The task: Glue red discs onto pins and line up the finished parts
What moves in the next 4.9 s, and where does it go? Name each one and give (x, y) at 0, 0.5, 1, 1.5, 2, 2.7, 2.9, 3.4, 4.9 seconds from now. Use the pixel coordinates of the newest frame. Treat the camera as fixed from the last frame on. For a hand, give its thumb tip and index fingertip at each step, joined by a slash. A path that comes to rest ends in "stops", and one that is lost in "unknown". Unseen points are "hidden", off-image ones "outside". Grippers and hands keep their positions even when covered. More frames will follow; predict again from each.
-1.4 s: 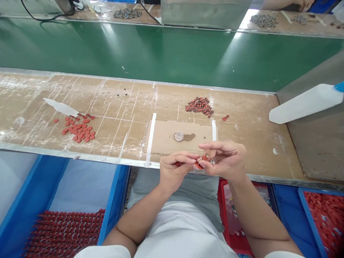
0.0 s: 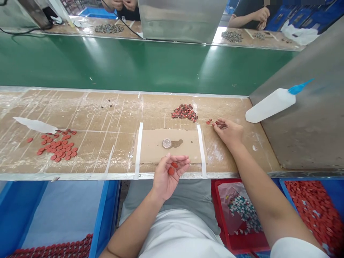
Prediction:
red disc: (171, 171) (174, 170) (171, 172) (169, 172) (181, 163) (155, 153) (143, 149) (145, 146) (149, 147)
red and metal pin: hidden hidden hidden hidden hidden hidden (194, 121) (191, 123) (188, 125)
left hand: (171, 154)/(183, 158) (169, 152)/(184, 148) (168, 154)/(182, 150) (167, 155)/(181, 153) (177, 162)/(182, 157) (153, 155)/(153, 149) (142, 151)/(141, 145) (143, 148)/(143, 143) (147, 150)/(148, 144)
right hand: (214, 124)/(217, 121) (203, 155)/(204, 148) (180, 170)/(176, 166) (174, 178)/(170, 175) (181, 164)/(183, 153) (201, 124)/(197, 119) (197, 123)/(195, 122) (191, 125)/(190, 122) (187, 126)/(187, 125)

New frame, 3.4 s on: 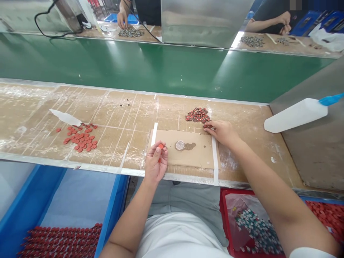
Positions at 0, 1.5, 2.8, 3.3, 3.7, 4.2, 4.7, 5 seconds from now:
red disc: (161, 146) (164, 148) (165, 147) (164, 147) (165, 148) (180, 155) stops
red and metal pin: (205, 127) (202, 129) (182, 140) (181, 142) (189, 135) (192, 150) (188, 155) (186, 156)
left hand: (159, 148)/(159, 143) (163, 150)/(163, 144) (164, 149)/(164, 144) (164, 150)/(163, 144) (165, 151)/(166, 145) (178, 157)/(181, 152) stops
right hand: (206, 129)/(204, 126) (202, 130)/(201, 129) (184, 143)/(181, 139) (182, 145)/(179, 142) (189, 138)/(191, 133) (191, 154)/(195, 147) (187, 160)/(190, 153) (186, 161)/(189, 153)

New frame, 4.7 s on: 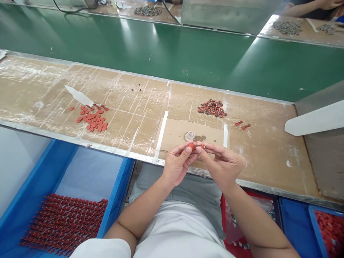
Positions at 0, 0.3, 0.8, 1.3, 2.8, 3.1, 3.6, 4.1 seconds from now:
left hand: (191, 148)/(192, 142) (191, 148)/(191, 142) (190, 148)/(190, 143) (190, 149)/(190, 144) (194, 151)/(192, 146) stops

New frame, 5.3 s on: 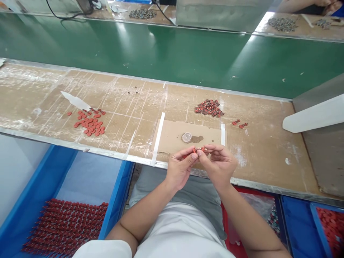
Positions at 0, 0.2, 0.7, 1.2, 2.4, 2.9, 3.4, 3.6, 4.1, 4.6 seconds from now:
red disc: (195, 150) (195, 151) (196, 152) (196, 153) (201, 161) (202, 160) (228, 144) (253, 135) (250, 129) (252, 128)
red and metal pin: (202, 149) (202, 149) (203, 150) (204, 150) (208, 158) (208, 155) (236, 142) (259, 134) (256, 128) (257, 127)
red disc: hidden hidden hidden hidden hidden hidden (193, 164) (195, 163) (197, 161) (199, 160)
left hand: (197, 154)/(194, 148) (197, 155)/(193, 148) (197, 156)/(194, 149) (193, 154)/(195, 149) (201, 164)/(195, 160) (202, 161)/(197, 156) (191, 152)/(201, 155) (194, 155)/(202, 156) (195, 155)/(204, 155) (191, 149)/(207, 146)
right hand: (198, 152)/(203, 147) (198, 152)/(204, 147) (200, 151)/(204, 148) (200, 153)/(206, 148) (200, 160)/(204, 153) (204, 158)/(205, 146) (232, 144)/(239, 137) (254, 134)/(262, 128) (252, 130)/(257, 125) (229, 155)/(231, 148)

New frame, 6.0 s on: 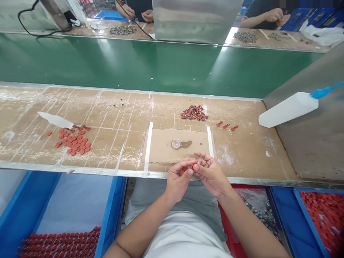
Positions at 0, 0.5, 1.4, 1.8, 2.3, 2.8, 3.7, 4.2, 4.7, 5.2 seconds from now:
red disc: (193, 166) (170, 155) (160, 147) (159, 146) stops
red and metal pin: hidden hidden (202, 121) (199, 123) (198, 124) (196, 130) (195, 135) (195, 134) (178, 140) (178, 140)
left hand: (193, 170)/(193, 163) (169, 157)/(169, 152) (160, 148)/(159, 144) (158, 147)/(157, 143) stops
right hand: (194, 167)/(195, 154) (199, 147)/(202, 139) (204, 124)/(202, 120) (200, 127)/(200, 122) (198, 127)/(197, 122) (193, 130)/(194, 127) (194, 134)/(194, 130) (192, 136)/(193, 134) (177, 142)/(176, 140) (177, 143)/(175, 140)

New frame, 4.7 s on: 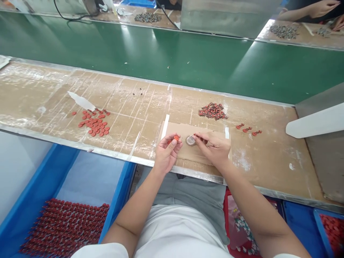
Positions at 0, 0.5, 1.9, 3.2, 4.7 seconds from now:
red disc: (176, 138) (175, 138) (197, 152) (194, 153) (197, 156)
red and metal pin: (196, 136) (195, 137) (208, 148) (202, 152) (205, 155)
left hand: (177, 141)/(175, 135) (176, 140)/(174, 135) (195, 154)/(196, 147) (193, 155)/(193, 150) (198, 161)/(195, 152)
right hand: (195, 138)/(194, 136) (194, 139)/(192, 136) (208, 151)/(213, 145) (200, 157)/(205, 152) (201, 160)/(206, 153)

